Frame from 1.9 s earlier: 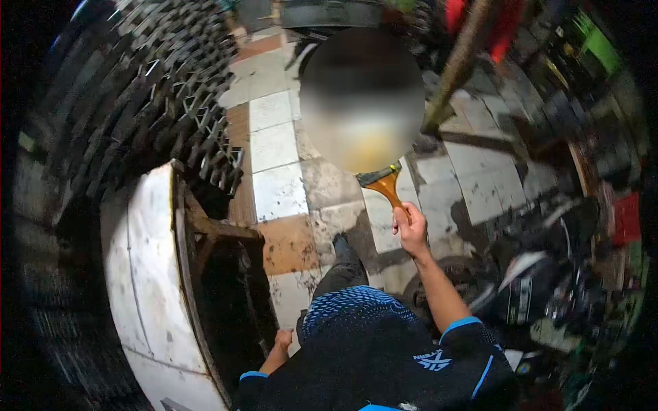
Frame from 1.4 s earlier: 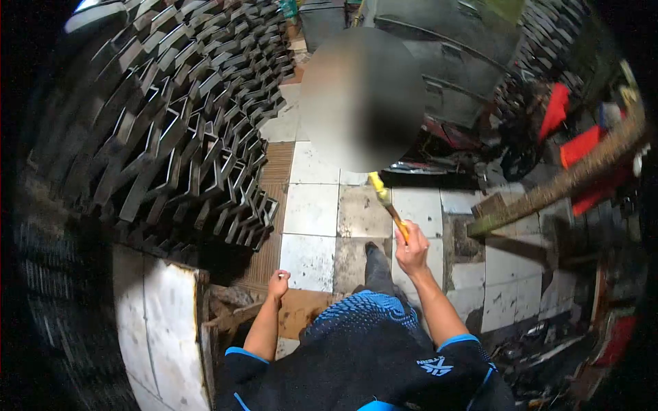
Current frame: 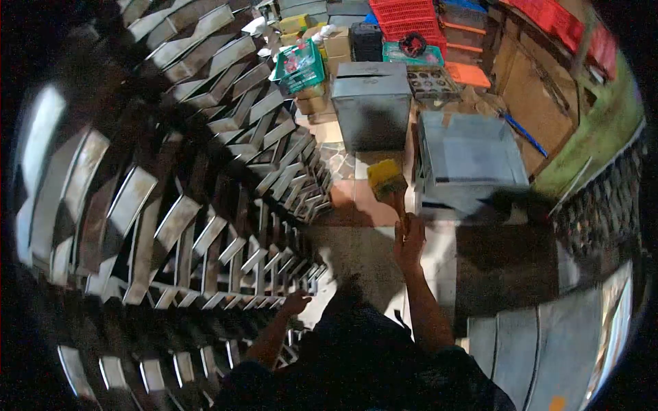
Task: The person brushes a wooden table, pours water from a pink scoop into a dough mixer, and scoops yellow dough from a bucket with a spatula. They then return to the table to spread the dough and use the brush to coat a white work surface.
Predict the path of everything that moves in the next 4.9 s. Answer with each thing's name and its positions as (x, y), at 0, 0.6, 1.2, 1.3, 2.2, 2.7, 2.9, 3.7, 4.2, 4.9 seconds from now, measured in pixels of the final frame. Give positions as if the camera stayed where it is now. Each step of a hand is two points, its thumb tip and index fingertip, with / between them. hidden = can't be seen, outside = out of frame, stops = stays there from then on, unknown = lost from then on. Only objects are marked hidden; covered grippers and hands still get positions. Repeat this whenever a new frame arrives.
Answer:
wooden-handled brush with yellow bristles: (391, 190) (412, 82) (366, 35) (352, 34) hidden hidden hidden (166, 92) (149, 112) (120, 153)
left hand: (310, 299)/(306, 292) (340, 125)/(340, 124) (313, 97)/(310, 100) (304, 105)/(304, 110) (268, 99)/(266, 104) (232, 84)/(230, 89) (220, 96)/(219, 103) (179, 144)/(179, 149) (163, 146)/(164, 148) (149, 164)/(151, 167)
right hand: (403, 220)/(407, 216) (411, 96)/(417, 95) (367, 42)/(373, 41) (353, 41)/(358, 40) (310, 31)/(314, 30) (284, 36)/(288, 34) (247, 46)/(250, 44) (171, 89)/(171, 87) (152, 109)/(153, 108) (122, 150)/(121, 150)

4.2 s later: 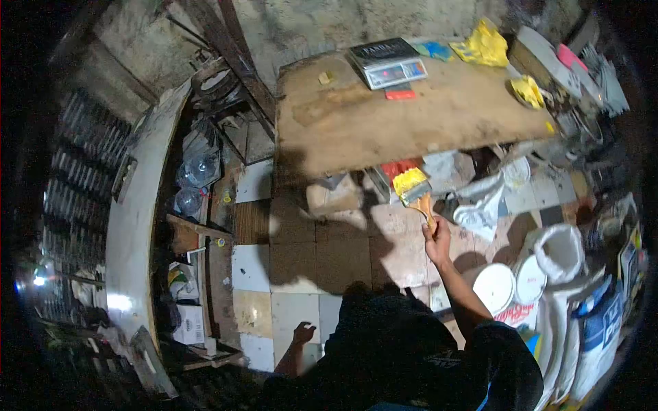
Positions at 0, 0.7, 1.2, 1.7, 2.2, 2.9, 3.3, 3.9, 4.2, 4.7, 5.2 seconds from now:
wooden-handled brush with yellow bristles: (416, 194) (298, 87) (295, 84) (295, 84) (295, 84) hidden hidden hidden hidden hidden hidden
dough scraper with red handle: hidden hidden hidden hidden hidden (595, 80) (595, 80) (595, 80) (593, 80) (597, 126) (598, 130)
left hand: (314, 325)/(314, 323) (284, 261)/(284, 260) (255, 178)/(243, 175) (409, 107)/(404, 103) (452, 204)/(447, 202) (552, 170)/(551, 168) (552, 170)/(549, 171) (571, 169)/(570, 171) (587, 178)/(584, 180) (599, 199)/(596, 203) (613, 216)/(613, 218)
right hand: (426, 222)/(431, 221) (302, 92)/(305, 87) (342, 107)/(344, 94) (514, 260)/(522, 263) (562, 254)/(567, 259) (581, 263)/(587, 271) (626, 160)/(628, 162) (606, 87)/(606, 85) (596, 81)/(593, 77) (601, 127)/(598, 125) (588, 146)/(588, 147)

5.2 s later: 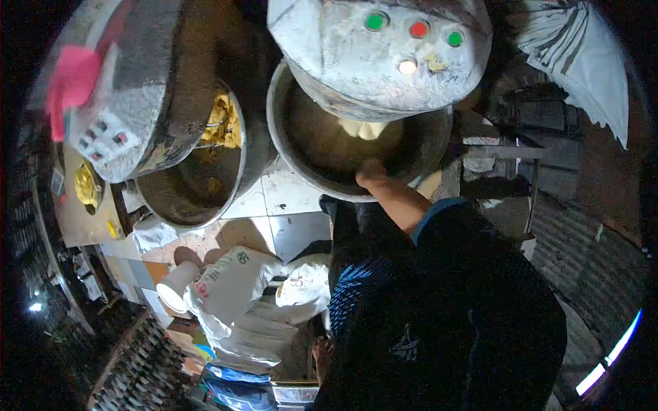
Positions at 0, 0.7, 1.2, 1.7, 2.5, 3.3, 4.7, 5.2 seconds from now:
dough scraper with red handle: (385, 162) (417, 160) (421, 158) (422, 158) (424, 152) (426, 147) hidden hidden
left hand: (320, 336)/(322, 336) (295, 326)/(293, 322) (303, 327)/(296, 324) (305, 327)/(299, 324) (313, 327)/(307, 324) (318, 330)/(307, 330) (329, 334)/(316, 336) (335, 327)/(323, 327)
right hand: (376, 162)/(380, 165) (412, 156)/(409, 155) (416, 155)/(414, 152) (417, 146)/(415, 144) (415, 143)/(404, 135) (418, 136)/(409, 128) (401, 130)/(400, 121) (404, 108)/(398, 102)

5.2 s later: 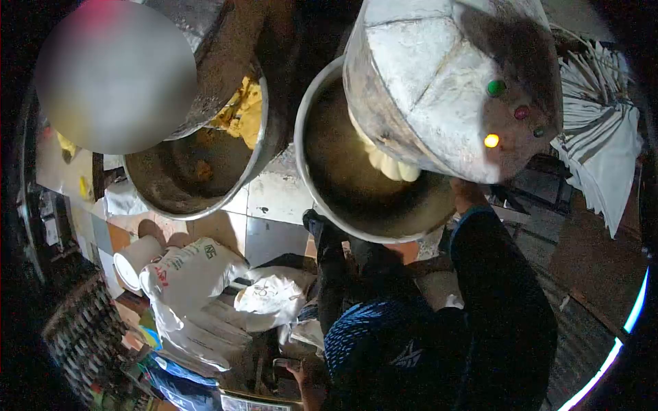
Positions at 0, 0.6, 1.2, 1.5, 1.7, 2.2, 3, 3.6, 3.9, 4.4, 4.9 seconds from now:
dough scraper with red handle: hidden (377, 178) (378, 205) (407, 214) (421, 219) (460, 196) (386, 186) (384, 166) (383, 161) (389, 193) (403, 278)
left hand: (298, 350)/(285, 347) (280, 342)/(271, 336) (266, 329)/(261, 323) (271, 328)/(266, 322) (276, 335)/(269, 329) (280, 331)/(274, 323) (286, 338)/(288, 337) (294, 348)/(295, 346) (289, 346)/(288, 342) (283, 320)/(277, 313) (391, 255)/(387, 247)
right hand: (433, 156)/(429, 148) (389, 186)/(388, 172) (387, 210)/(386, 193) (375, 216)/(376, 211) (399, 211)/(401, 207) (435, 183)/(436, 176) (401, 189)/(395, 175) (379, 177)/(383, 168) (397, 151)/(398, 147) (409, 165)/(411, 156) (407, 274)/(408, 261)

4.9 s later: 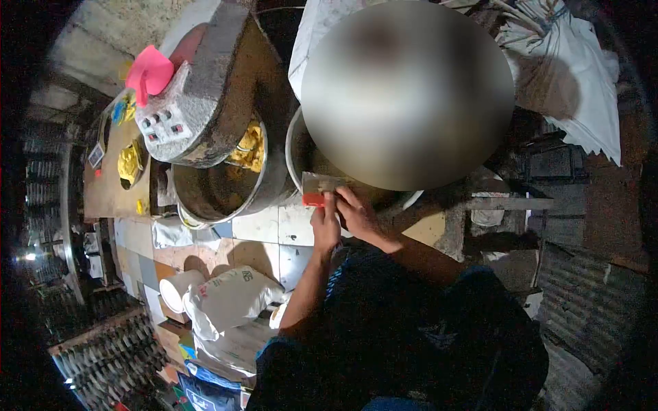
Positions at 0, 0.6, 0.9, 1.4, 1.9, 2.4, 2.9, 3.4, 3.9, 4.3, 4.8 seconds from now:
dough scraper with red handle: (318, 192) (308, 190) (315, 190) (322, 195) (304, 225) (303, 293) (294, 182) (317, 112) (347, 36) stops
pink plastic water scoop: (150, 72) (150, 72) (150, 72) (150, 72) (150, 72) (150, 72) (150, 72) (150, 72) (150, 72) (150, 72) (133, 91)
left hand: (328, 196)/(335, 199) (304, 182)/(310, 182) (313, 181)/(314, 181) (319, 185)/(326, 188) (300, 219)/(304, 223) (293, 288)/(296, 289) (274, 187)/(283, 179) (359, 32)/(363, 40) (199, 232)/(203, 230) (249, 315)/(255, 316) (244, 289)/(249, 288)
right hand: (339, 205)/(334, 192) (349, 223)/(363, 213) (348, 227)/(358, 214) (349, 207)/(362, 196) (351, 197)/(360, 189) (349, 205)/(351, 195) (409, 195)/(414, 199) (441, 207)/(441, 205) (240, 127)/(241, 128) (135, 74)/(144, 83) (124, 86)/(141, 85)

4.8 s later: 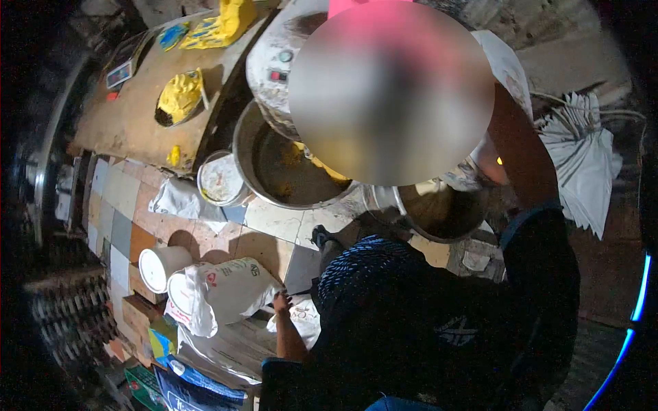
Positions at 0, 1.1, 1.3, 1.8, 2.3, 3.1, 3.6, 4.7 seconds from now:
pink plastic water scoop: (375, 18) (457, 218) (455, 219) (452, 222) (447, 221) stops
left hand: (283, 288)/(284, 287) (339, 291)/(338, 292) (342, 284)/(339, 282) (351, 288)/(345, 289) (354, 288)/(352, 285) (350, 289)/(347, 289) stops
right hand: (404, 12)/(399, 26) (477, 228)/(470, 239) (475, 228)/(466, 237) (475, 227)/(463, 238) (471, 226)/(462, 240) stops

